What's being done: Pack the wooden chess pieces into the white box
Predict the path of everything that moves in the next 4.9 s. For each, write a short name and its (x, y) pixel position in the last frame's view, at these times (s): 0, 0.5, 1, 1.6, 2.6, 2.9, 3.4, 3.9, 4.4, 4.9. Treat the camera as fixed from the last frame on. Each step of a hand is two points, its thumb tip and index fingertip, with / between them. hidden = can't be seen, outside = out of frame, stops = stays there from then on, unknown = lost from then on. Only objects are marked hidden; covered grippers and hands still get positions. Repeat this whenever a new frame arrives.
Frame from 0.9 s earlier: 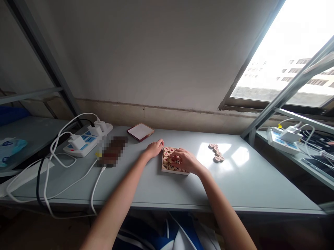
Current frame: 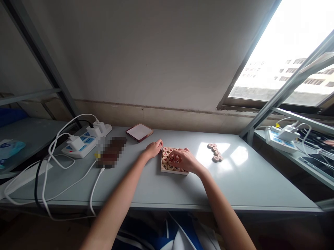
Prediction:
round wooden chess piece: (210, 146) hidden hidden (201, 149) (175, 156) stops
round wooden chess piece: (214, 150) (214, 150) (214, 150) (214, 150) (214, 150) (214, 150) (214, 150) (207, 149) (201, 149) (198, 151)
right hand: (171, 162)/(173, 158) (196, 147)/(198, 141) (201, 148)/(206, 143) (202, 150)/(200, 148) (176, 159)/(173, 155) (175, 160)/(173, 156) (176, 160)/(175, 155) (197, 150)/(199, 144) (202, 152)/(200, 146) (197, 150)/(196, 149)

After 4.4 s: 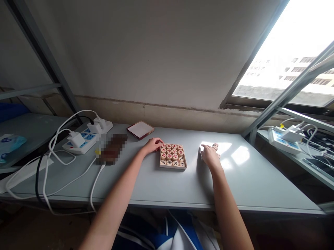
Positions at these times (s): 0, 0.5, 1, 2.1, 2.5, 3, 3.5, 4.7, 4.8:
round wooden chess piece: (202, 148) (199, 150) (183, 153) (182, 157) stops
round wooden chess piece: hidden hidden hidden hidden hidden (201, 150) (168, 157) (163, 161) (163, 161)
right hand: (204, 151)/(202, 145) (199, 149)/(197, 148) (183, 157)/(181, 154) (188, 149)/(188, 143) (203, 149)/(207, 149) (204, 151)/(199, 148) (170, 160)/(167, 154) (183, 147)/(181, 145) (197, 147)/(200, 143)

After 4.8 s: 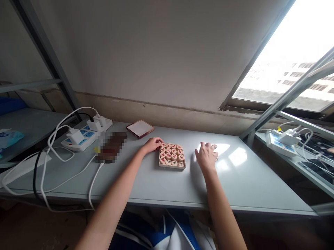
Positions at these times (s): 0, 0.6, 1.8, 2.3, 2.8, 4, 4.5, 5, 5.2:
round wooden chess piece: (208, 157) (190, 153) (171, 160) (168, 161) stops
round wooden chess piece: (215, 157) (215, 157) (215, 157) (206, 154) (200, 152) (176, 160) stops
right hand: (196, 147)/(199, 143) (190, 153)/(190, 149) (173, 158)/(170, 157) (201, 150)/(201, 145) (200, 151)/(198, 153) (177, 163)/(179, 162) (178, 157)/(182, 165) (178, 157)/(181, 165) (183, 151)/(184, 159)

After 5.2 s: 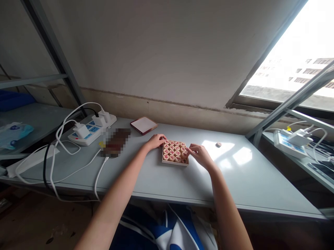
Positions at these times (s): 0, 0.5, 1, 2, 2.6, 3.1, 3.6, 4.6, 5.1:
printed Chinese chess box lid: (144, 125) (144, 125) (144, 125) (144, 125) (144, 125) (144, 125) (143, 124) outside (185, 164)
round wooden chess piece: (218, 144) hidden hidden (190, 150) (185, 158) (184, 159) (185, 159) (185, 159) hidden
left hand: (165, 141)/(167, 141) (165, 141)/(167, 141) (165, 140)/(167, 142) (165, 141)/(167, 141) (165, 141)/(167, 141) (166, 140)/(167, 141) (152, 131)/(153, 127) unknown
right hand: (187, 148)/(188, 157) (210, 146)/(212, 143) (210, 145)/(214, 140) (190, 152)/(187, 149) (184, 164)/(181, 159) (185, 162)/(183, 159) (192, 150)/(190, 153) outside/(148, 229) (195, 171)/(200, 158)

